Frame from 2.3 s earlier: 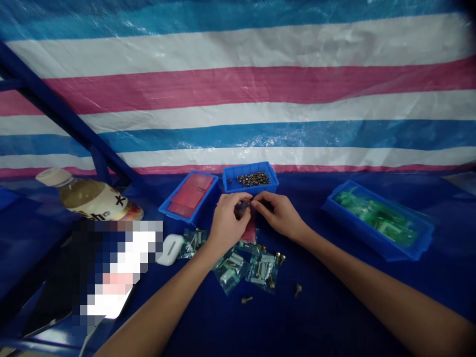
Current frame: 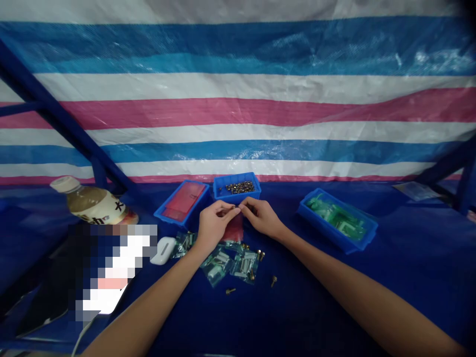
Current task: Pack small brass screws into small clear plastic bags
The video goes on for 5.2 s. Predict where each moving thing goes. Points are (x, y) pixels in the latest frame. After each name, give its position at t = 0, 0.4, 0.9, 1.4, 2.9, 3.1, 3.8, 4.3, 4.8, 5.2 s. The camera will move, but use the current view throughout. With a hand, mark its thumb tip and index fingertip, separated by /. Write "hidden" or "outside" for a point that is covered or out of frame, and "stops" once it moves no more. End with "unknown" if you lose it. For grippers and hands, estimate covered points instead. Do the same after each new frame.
pink plastic bag: (234, 227) (233, 228) (232, 226) (229, 226) (238, 201) (237, 201) (246, 206) hidden hidden hidden
left hand: (238, 209)/(235, 209) (236, 209)/(236, 203) (227, 203)/(231, 199) (210, 198)/(220, 206) (237, 207)/(226, 186) (238, 206)/(235, 197) (243, 211)/(235, 213) (175, 199)/(174, 187) (193, 212)/(195, 196) (177, 213)/(182, 200)
right hand: (241, 207)/(240, 212) (239, 213)/(237, 215) (251, 194)/(252, 206) (234, 217)/(237, 209) (246, 200)/(250, 198) (250, 197)/(249, 197) (264, 188)/(259, 184) (265, 188)/(254, 200) (256, 190)/(248, 205) (252, 192)/(246, 207)

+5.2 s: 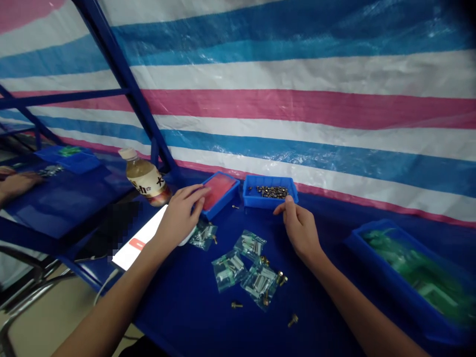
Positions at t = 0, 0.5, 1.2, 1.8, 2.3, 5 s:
left hand: (204, 200)/(211, 189) (217, 212)/(217, 198) (228, 207)/(231, 183) (228, 203)/(231, 185) (232, 212)/(241, 198) unknown
right hand: (288, 199)/(276, 215) (286, 200)/(275, 215) (283, 201)/(274, 217) (280, 202)/(272, 219) (275, 203)/(271, 220) (297, 195)/(294, 202)

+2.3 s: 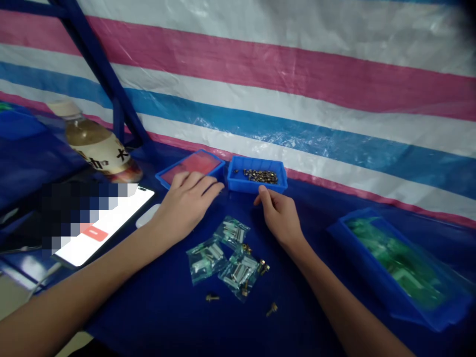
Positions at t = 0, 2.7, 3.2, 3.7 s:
small clear hardware packet: (233, 233) (233, 233) (233, 233) (222, 233)
right hand: (258, 188)/(253, 206) (283, 180)/(279, 187) (280, 181)/(280, 196) (226, 220)/(231, 214)

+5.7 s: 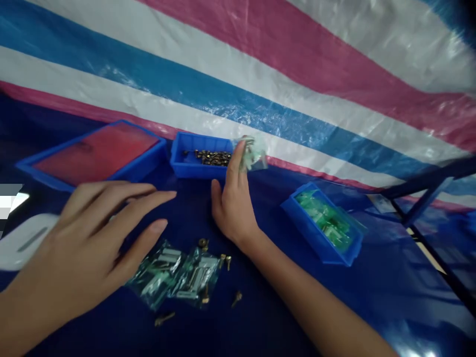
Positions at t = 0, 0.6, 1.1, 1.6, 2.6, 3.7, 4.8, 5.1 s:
blue bin of green bags: (325, 223) (325, 223) (306, 199) (281, 187) stops
small clear hardware packet: (252, 153) (225, 154) (224, 154) hidden hidden hidden hidden hidden
left hand: (162, 223)/(174, 194) (330, 266)/(349, 256) (299, 209)/(301, 212) (239, 209)/(279, 196) (214, 194)/(234, 174) (196, 191)/(204, 185) (194, 168)/(190, 153) (196, 169)/(192, 144)
right hand: (219, 183)/(248, 145) (212, 187)/(213, 151) (213, 187)/(214, 149) unknown

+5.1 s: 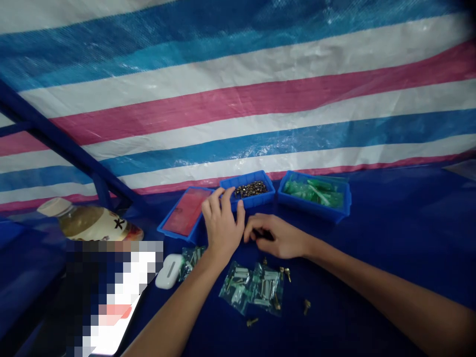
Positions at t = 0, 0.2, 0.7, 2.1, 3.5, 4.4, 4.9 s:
left hand: (240, 203)/(233, 188) (238, 204)/(236, 190) (233, 205)/(236, 190) (254, 215)/(257, 205) (332, 347)/(301, 278) (252, 222)/(252, 217) (229, 264)/(228, 237)
right hand: (260, 241)/(249, 242) (266, 262)/(257, 265) (248, 255)/(248, 250) (258, 205)/(259, 217) (262, 210)/(265, 221) (263, 197)/(258, 212) (265, 195)/(258, 216)

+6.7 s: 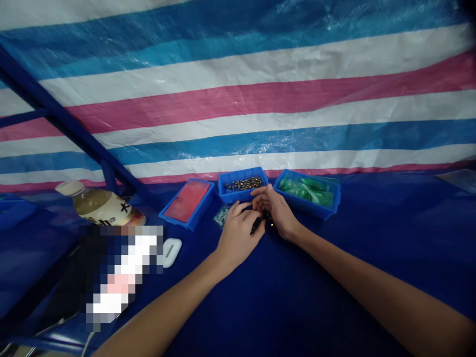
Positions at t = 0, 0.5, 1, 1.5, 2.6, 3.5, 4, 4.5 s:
left hand: (263, 221)/(265, 219) (243, 208)/(247, 204) (243, 209)/(250, 202) (243, 207)/(244, 202) (241, 210)/(246, 204) (244, 209)/(248, 207) (247, 210)/(247, 203) (238, 202)/(238, 197)
right hand: (269, 185)/(253, 196) (246, 208)/(241, 214) (248, 205)/(244, 203) (249, 204)/(247, 204) (254, 206)/(250, 203) (251, 206)/(246, 207) (250, 206)/(242, 199) (255, 198)/(249, 195)

